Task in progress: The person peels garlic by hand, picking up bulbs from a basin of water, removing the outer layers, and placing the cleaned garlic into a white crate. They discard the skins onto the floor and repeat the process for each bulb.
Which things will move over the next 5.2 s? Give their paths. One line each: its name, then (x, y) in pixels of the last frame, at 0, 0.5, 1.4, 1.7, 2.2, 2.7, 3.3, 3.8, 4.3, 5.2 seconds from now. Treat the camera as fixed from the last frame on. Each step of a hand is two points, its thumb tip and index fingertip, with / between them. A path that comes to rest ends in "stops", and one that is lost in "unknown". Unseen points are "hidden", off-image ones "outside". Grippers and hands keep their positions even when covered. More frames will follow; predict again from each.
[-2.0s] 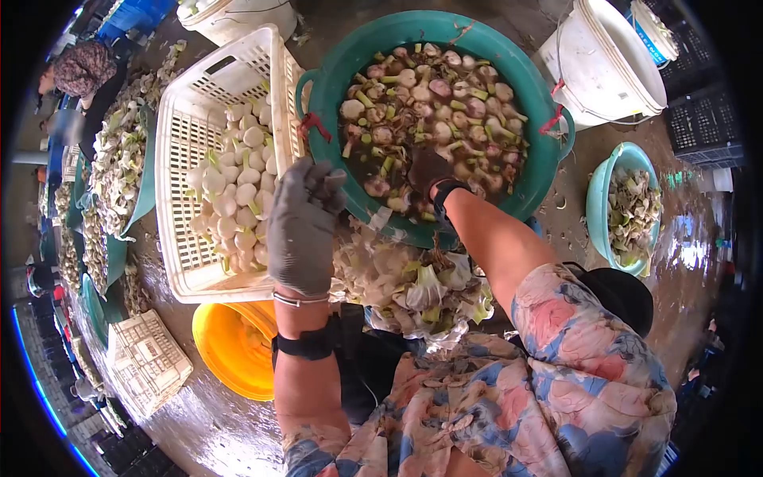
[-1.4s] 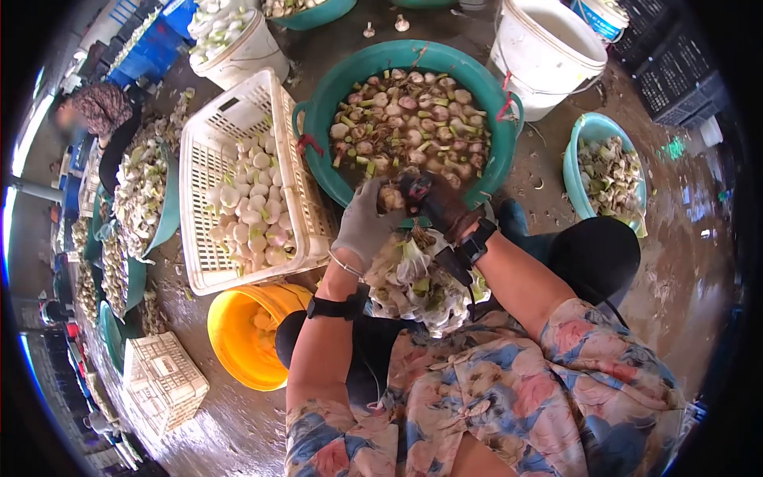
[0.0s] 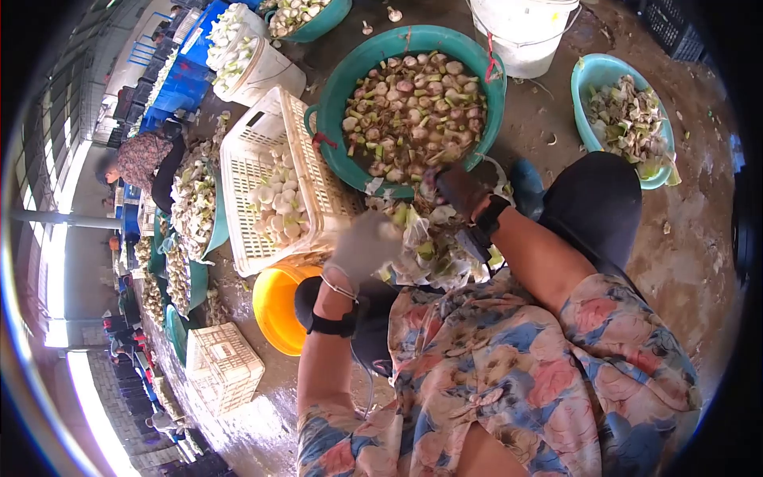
garlic bulb: (389, 231) (395, 197) (387, 182) (392, 186) (383, 195) (255, 186) hidden hidden hidden hidden
left hand: (400, 247)/(391, 228) (406, 207)/(387, 185) (388, 183)/(386, 175) (374, 172)/(371, 180) (361, 180)/(374, 172) (242, 196)/(263, 179) (289, 150)/(298, 144) (321, 154)/(327, 148) (304, 147)/(310, 140) (326, 145)/(333, 141)
right hand: (439, 170)/(436, 173) (406, 181)/(404, 189) (408, 179)/(401, 179) (411, 181)/(404, 184) (422, 223)/(424, 215) (387, 194)/(384, 184) (383, 160)/(390, 156) (388, 144)/(394, 140) (388, 155)/(393, 151) (401, 155)/(406, 150)

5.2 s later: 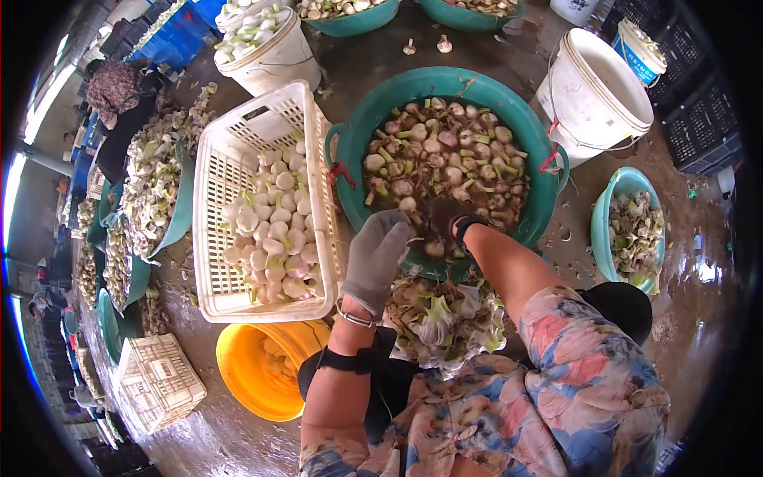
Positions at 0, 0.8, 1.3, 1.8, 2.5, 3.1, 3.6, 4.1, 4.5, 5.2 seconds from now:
garlic bulb: hidden (460, 289) (476, 314) (508, 305) (497, 329) (489, 329) (458, 302) (457, 279) (628, 77) hidden
left hand: (401, 226)/(405, 218) (470, 305)/(458, 262) (494, 324)/(496, 311) (512, 306)/(502, 293) (499, 322)/(502, 301) (492, 320)/(491, 297) (480, 305)/(468, 286) (458, 277)/(450, 256) (392, 214)/(399, 206) (410, 216)/(409, 206)
right hand: (430, 220)/(434, 214) (483, 282)/(476, 275) (499, 297)/(489, 282) (521, 309)/(506, 297) (506, 308)/(499, 304) (514, 328)/(505, 317) (488, 317)/(488, 297) (476, 310)/(469, 295) (582, 121)/(561, 118) (459, 205)/(463, 206)

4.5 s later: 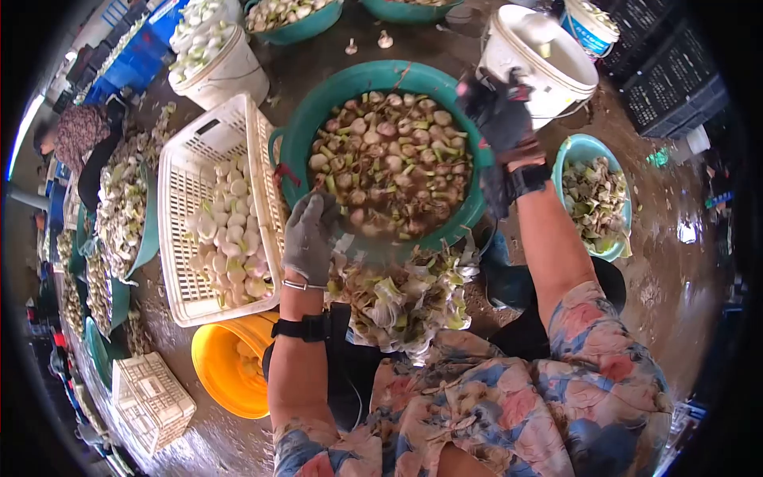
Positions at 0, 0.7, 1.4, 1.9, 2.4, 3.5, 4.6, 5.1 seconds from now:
garlic bulb: hidden (392, 200) (392, 247) (405, 270) (409, 262) (370, 247) hidden hidden
garlic bulb: hidden hidden hidden hidden hidden hidden (361, 204) (386, 241)
left hand: (314, 200)/(323, 192) (335, 200)/(336, 192) (411, 264)/(383, 230) (414, 272)/(411, 251) (404, 259)/(414, 258) (338, 230)/(365, 221) (360, 214)/(339, 182) (398, 256)/(387, 225)
right hand: (494, 85)/(472, 86) (398, 189)/(403, 190) (412, 235)/(406, 233) (430, 264)/(427, 262) (433, 264)/(423, 248) (410, 268)/(399, 248) (380, 191)/(376, 197) (402, 235)/(396, 233)

